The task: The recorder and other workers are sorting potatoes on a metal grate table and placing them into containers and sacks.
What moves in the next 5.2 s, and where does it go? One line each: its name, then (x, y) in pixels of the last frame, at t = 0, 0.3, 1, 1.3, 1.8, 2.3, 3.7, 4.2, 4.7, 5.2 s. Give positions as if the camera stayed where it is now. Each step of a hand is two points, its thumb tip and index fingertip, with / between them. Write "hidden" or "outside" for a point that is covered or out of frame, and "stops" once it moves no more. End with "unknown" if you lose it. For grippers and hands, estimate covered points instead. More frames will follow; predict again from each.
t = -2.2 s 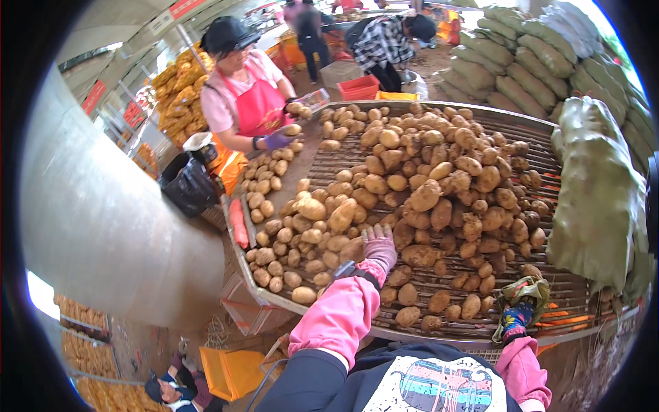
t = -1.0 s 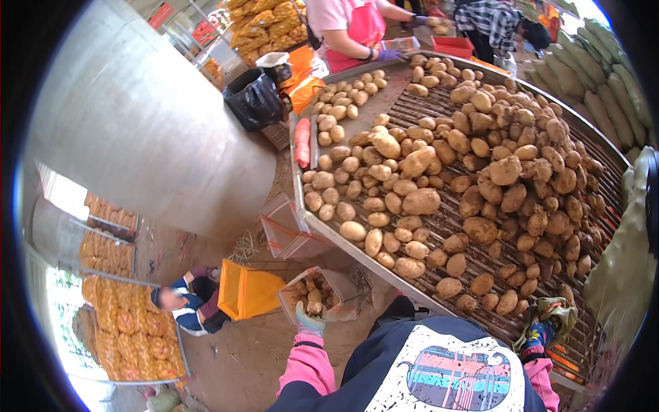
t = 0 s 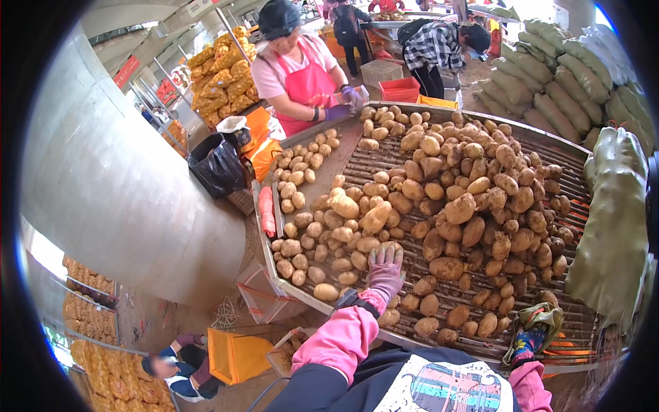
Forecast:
plump oval potato: (378, 249) (375, 246) (368, 240) (354, 202) (363, 154) stops
round brown potato: hidden hidden hidden hidden (465, 223) (412, 280) hidden hidden hidden hidden
knobby potato: (459, 208) (459, 208) (459, 208) (459, 208) (459, 208) (459, 208) (506, 205) (484, 250) (325, 292) (288, 374)
left hand: (402, 270)/(398, 247) (398, 251)/(399, 236) (350, 227)/(368, 227) (364, 197)/(355, 193) (471, 238)/(458, 209) (410, 291)/(412, 265) (502, 225)/(502, 196) (473, 269)/(483, 241) (315, 289)/(327, 283) (276, 369)/(284, 367)
right hand: (525, 326)/(529, 331) (524, 332)/(526, 338) (520, 337)/(523, 344) (520, 336)/(524, 342) (521, 338)/(526, 344) (520, 335)/(527, 340) (516, 339)/(526, 343) (514, 336)/(526, 339) (515, 333)/(529, 332) (524, 321)/(537, 319)

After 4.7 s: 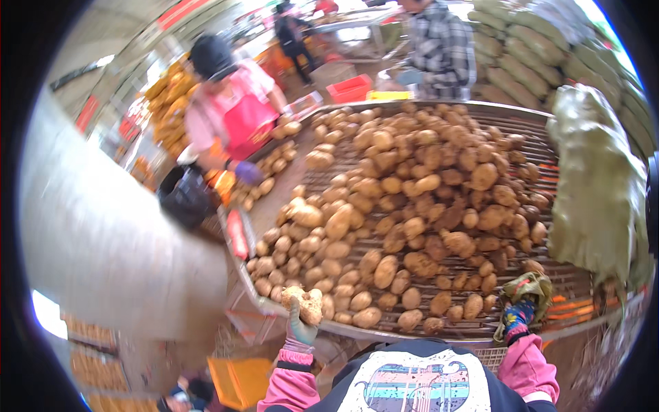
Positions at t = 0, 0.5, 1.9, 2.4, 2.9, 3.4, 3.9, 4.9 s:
knobby potato: (304, 302) (291, 388) hidden hidden hidden hidden hidden hidden
handful of muddy potatoes: hidden hidden (470, 220) (470, 229) (465, 227) (319, 303) (293, 373) hidden
left hand: (293, 301)/(305, 293) (279, 385)/(286, 382) (473, 221)/(460, 201) (473, 240)/(474, 214) (470, 234)/(468, 214) (290, 280)/(298, 276) (267, 371)/(274, 368) (442, 267)/(438, 232)
right hand: (508, 307)/(523, 303) (515, 293)/(529, 288) (505, 302)/(514, 305) (505, 303)/(515, 305) (503, 303)/(514, 304) (505, 301)/(516, 299) (515, 295)/(525, 292) (506, 305)/(519, 301)

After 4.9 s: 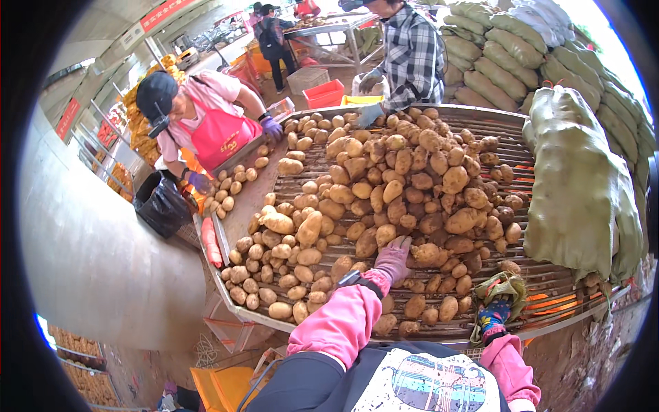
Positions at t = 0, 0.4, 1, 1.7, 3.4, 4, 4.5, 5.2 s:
large rough potato: hidden (395, 261) (373, 269) (390, 275) (392, 272) (375, 324) (351, 345) (334, 324)
crumpled green sack: (502, 290) (502, 292) (501, 291) (501, 291) (498, 291) (503, 305) stops
left hand: (414, 271)/(408, 237) (385, 246)/(398, 250) (363, 258)/(377, 258) (402, 288)/(383, 261) (421, 291)/(419, 272) (351, 318)/(377, 307) (342, 340)/(363, 325) (309, 313)/(329, 305)
right hand: (483, 305)/(496, 301) (481, 307)/(495, 303) (482, 307)/(496, 301) (481, 307)/(496, 301) (480, 310)/(500, 291) (404, 311)/(404, 296) (377, 324)/(374, 317) (365, 307)/(360, 314)

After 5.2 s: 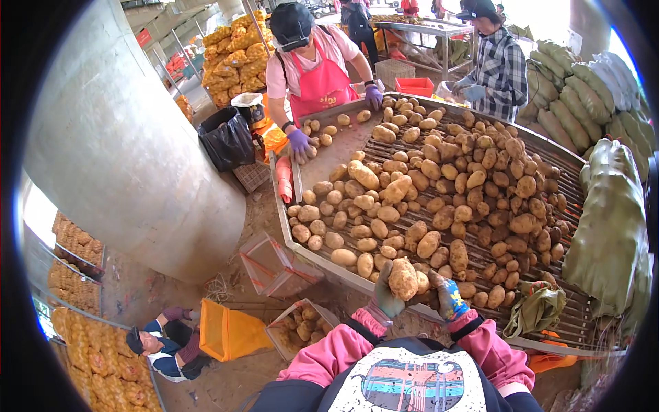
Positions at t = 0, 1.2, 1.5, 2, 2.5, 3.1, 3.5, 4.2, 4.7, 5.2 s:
large rough potato: (403, 279) (369, 289) (359, 301) (338, 319) (303, 324) (285, 329) (313, 270) hidden hidden hidden
large oblong potato: (458, 254) (458, 254) (458, 254) (458, 254) (458, 254) (458, 254) (458, 254) (458, 254) (436, 257) (419, 257)
left hand: (383, 262)/(404, 259) (352, 282)/(358, 276) (349, 286)/(362, 286) (331, 305)/(344, 299) (291, 312)/(309, 308) (272, 324)/(284, 320) (296, 260)/(313, 259) (365, 248)/(377, 251) (412, 245)/(421, 251) (419, 247)/(416, 240)
right hand: (434, 270)/(425, 278) (377, 285)/(380, 271) (360, 302)/(364, 289) (325, 313)/(331, 304) (297, 309)/(299, 312) (328, 311)/(334, 306) (377, 302)/(378, 301) (452, 264)/(465, 254) (450, 251)/(437, 254) (443, 252)/(432, 255)

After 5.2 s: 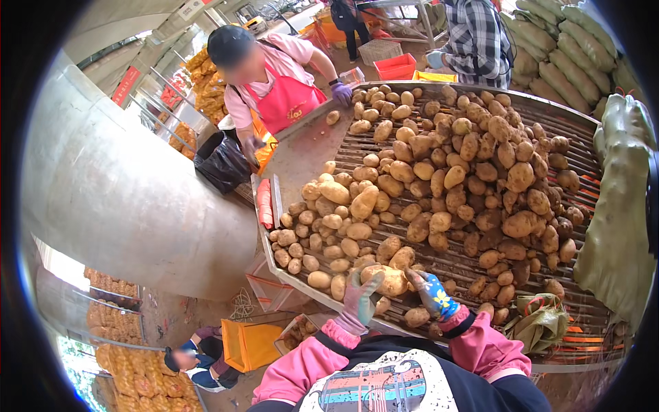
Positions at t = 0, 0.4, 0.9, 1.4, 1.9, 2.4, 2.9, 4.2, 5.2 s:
large oblong potato: (384, 280) (374, 293) (372, 306) (327, 231) (324, 238) stops
left hand: (376, 275)/(375, 265) (358, 273)/(372, 273) (364, 283)/(379, 287) (325, 253)/(344, 254) (342, 292)/(347, 290) stops
right hand: (408, 275)/(402, 275) (390, 296)/(391, 279) (392, 299)/(380, 297) (416, 278)/(415, 271) (426, 236)/(435, 212) (424, 212)/(438, 191) (426, 231)/(445, 213) (423, 271)/(429, 252) (419, 209)/(426, 189)

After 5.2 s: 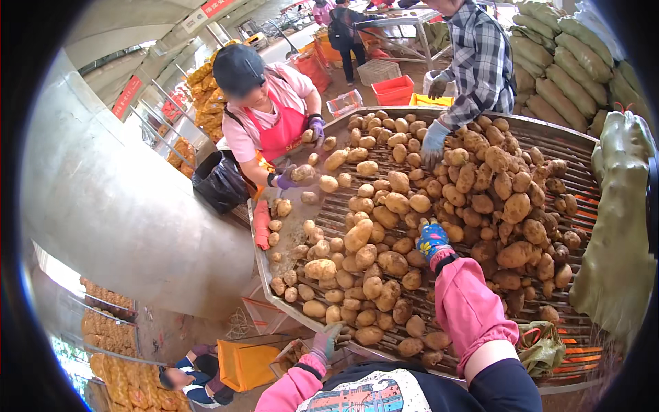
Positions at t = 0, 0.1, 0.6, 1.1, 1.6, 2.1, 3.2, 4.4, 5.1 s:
handful of tan potatoes: hidden hidden hidden (369, 317) (365, 320) (368, 325) (370, 328) (364, 332) (280, 366)
left hand: (339, 324)/(344, 322) (340, 326)/(344, 323) (347, 312)/(355, 310) (364, 304)/(386, 311) (356, 307)/(385, 308) (350, 308)/(382, 312) (355, 310)/(382, 318) (346, 317)/(374, 323) (268, 362)/(279, 372)
right hand: (416, 239)/(424, 219) (420, 244)/(425, 226) (418, 261)/(420, 256) (434, 305)/(440, 295) (393, 317)/(391, 306) (454, 268)/(454, 265) (457, 293)/(454, 284) (482, 277)/(491, 264) (320, 344)/(320, 333)

